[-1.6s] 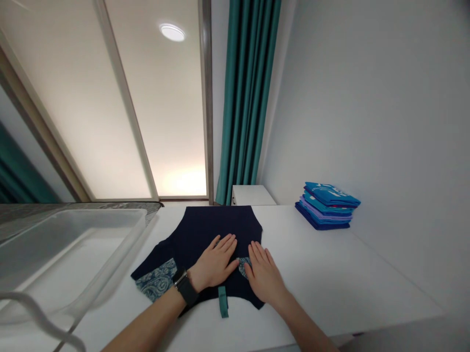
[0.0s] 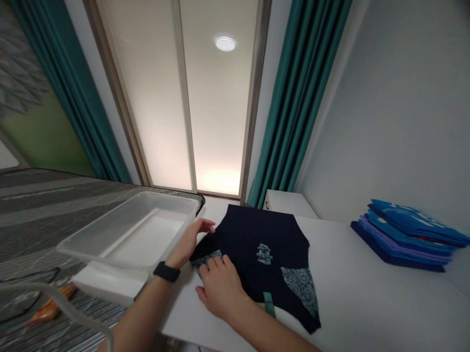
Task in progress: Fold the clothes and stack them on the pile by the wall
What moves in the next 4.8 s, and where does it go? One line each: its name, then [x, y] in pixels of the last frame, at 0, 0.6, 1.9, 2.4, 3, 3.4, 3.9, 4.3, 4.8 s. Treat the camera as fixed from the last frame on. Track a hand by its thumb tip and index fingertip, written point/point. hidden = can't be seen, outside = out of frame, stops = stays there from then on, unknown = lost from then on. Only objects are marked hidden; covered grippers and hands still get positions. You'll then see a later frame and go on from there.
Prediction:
left hand: [203, 219]/[214, 226] [203, 221]/[213, 216] [242, 261]/[245, 239] [245, 281]/[253, 253] [241, 301]/[251, 290] [238, 300]/[242, 300] [240, 275]/[242, 281] [245, 293]/[249, 292] [233, 302]/[240, 302]
right hand: [199, 283]/[203, 273] [239, 251]/[238, 259] [258, 248]/[256, 251] [259, 255]/[253, 252] [290, 235]/[281, 231] [280, 241]/[272, 238] [282, 240]/[272, 238] [292, 233]/[284, 230] [284, 238]/[276, 236]

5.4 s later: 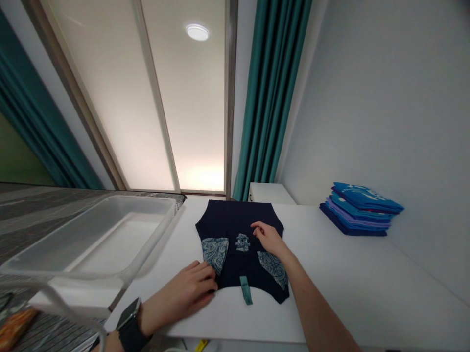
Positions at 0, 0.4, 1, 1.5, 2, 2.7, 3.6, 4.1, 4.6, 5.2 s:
left hand: [212, 294]/[215, 297] [212, 274]/[220, 271] [218, 279]/[219, 276] [213, 280]/[214, 282] [212, 281]/[212, 285] [199, 219]/[202, 217] [200, 224]/[201, 225] [199, 222]/[198, 224] [199, 222]/[199, 224] [230, 252]/[232, 231]
right hand: [257, 229]/[250, 228] [257, 229]/[251, 228] [260, 225]/[253, 224] [259, 237]/[258, 237] [254, 232]/[249, 230] [223, 230]/[225, 228] [197, 261]/[200, 240] [195, 264]/[200, 240] [193, 272]/[197, 245] [256, 236]/[247, 227]

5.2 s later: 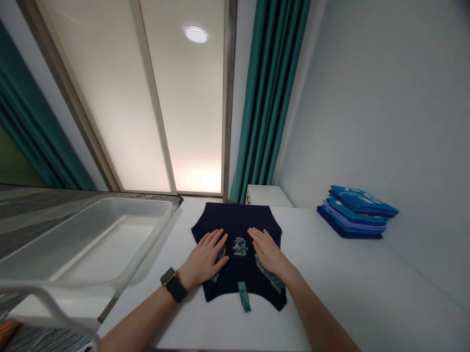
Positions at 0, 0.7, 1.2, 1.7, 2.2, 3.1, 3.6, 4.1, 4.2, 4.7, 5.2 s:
left hand: [228, 257]/[230, 236] [225, 261]/[226, 247] [224, 261]/[226, 247] [224, 260]/[226, 246] [224, 260]/[227, 247] [224, 260]/[226, 246] [224, 260]/[226, 246] [223, 257]/[226, 244] [228, 257]/[232, 243] [265, 260]/[264, 248] [263, 263]/[262, 247]
right hand: [255, 241]/[245, 231] [258, 239]/[257, 240] [258, 236]/[256, 237] [257, 236]/[252, 233] [258, 241]/[251, 240] [255, 237]/[252, 234] [256, 237]/[252, 240] [271, 249]/[262, 242] [271, 255]/[262, 245] [265, 264]/[262, 245] [266, 279]/[266, 254]

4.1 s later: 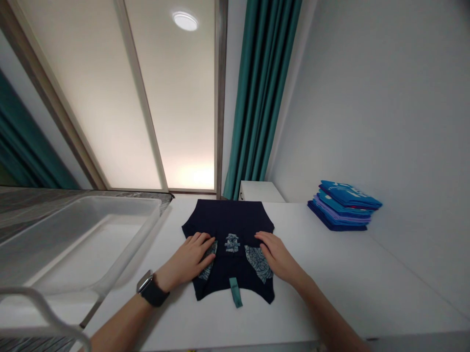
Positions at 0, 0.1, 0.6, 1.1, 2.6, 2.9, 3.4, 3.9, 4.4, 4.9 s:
navy T-shirt with patterned sleeves: [231, 241] [231, 240] [231, 240] [230, 240] [228, 241] [229, 241] [231, 241] [232, 241] [232, 243] [232, 251]
left hand: [214, 254]/[217, 241] [219, 254]/[223, 239] [256, 256]/[255, 243] [255, 258]/[254, 243] unknown
right hand: [262, 244]/[253, 237] [262, 250]/[254, 240] [256, 259]/[254, 241] [258, 274]/[257, 249] [268, 232]/[270, 223] [269, 231]/[271, 222] [251, 242]/[249, 229] [239, 258]/[243, 238] [237, 267]/[242, 241] [238, 280]/[244, 250]

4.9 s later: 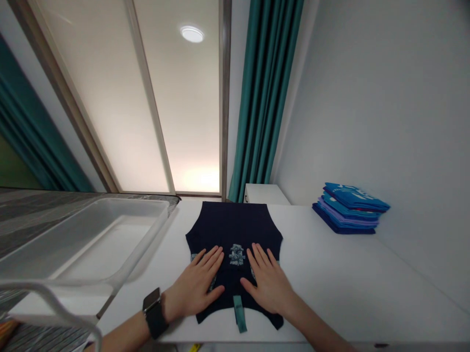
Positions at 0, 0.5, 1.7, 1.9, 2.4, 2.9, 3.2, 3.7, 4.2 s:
navy T-shirt with patterned sleeves: [236, 251] [237, 258] [236, 267] [237, 266] [237, 273] [238, 272] [237, 268] [236, 261] [237, 255]
left hand: [222, 289]/[229, 256] [223, 299]/[229, 262] [220, 273]/[225, 247] [219, 265]/[222, 242] [217, 276]/[222, 249] [222, 262]/[225, 245] [225, 234]/[226, 221] [210, 215]/[210, 208] [202, 205]/[203, 204]
right hand: [242, 280]/[247, 251] [242, 288]/[248, 257] [243, 273]/[241, 252] [246, 257]/[245, 240] [247, 265]/[247, 244] [248, 256]/[247, 241] [250, 231]/[251, 220] [262, 216]/[264, 209] [262, 217]/[264, 210]

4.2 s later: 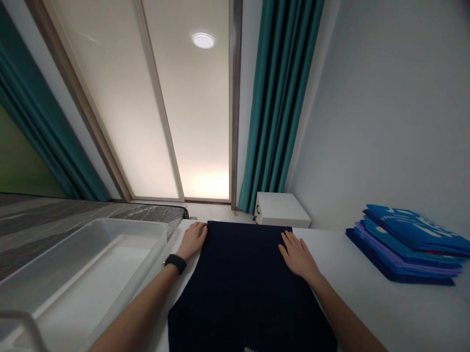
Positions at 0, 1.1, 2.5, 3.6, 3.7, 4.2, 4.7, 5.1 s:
navy T-shirt with patterned sleeves: [248, 301] [247, 294] stops
left hand: [206, 228]/[208, 225] [211, 217]/[212, 220] [240, 245]/[243, 239] [239, 241]/[240, 242] [238, 240]/[239, 241] [237, 238]/[237, 239] [237, 236]/[240, 236] [239, 243]/[240, 240]
right hand: [280, 246]/[282, 234] [280, 246]/[282, 234] [281, 246]/[281, 234] [288, 228]/[282, 226] [290, 229]/[282, 226] [290, 230]/[283, 229] [301, 239]/[293, 237] [290, 243]/[288, 244]

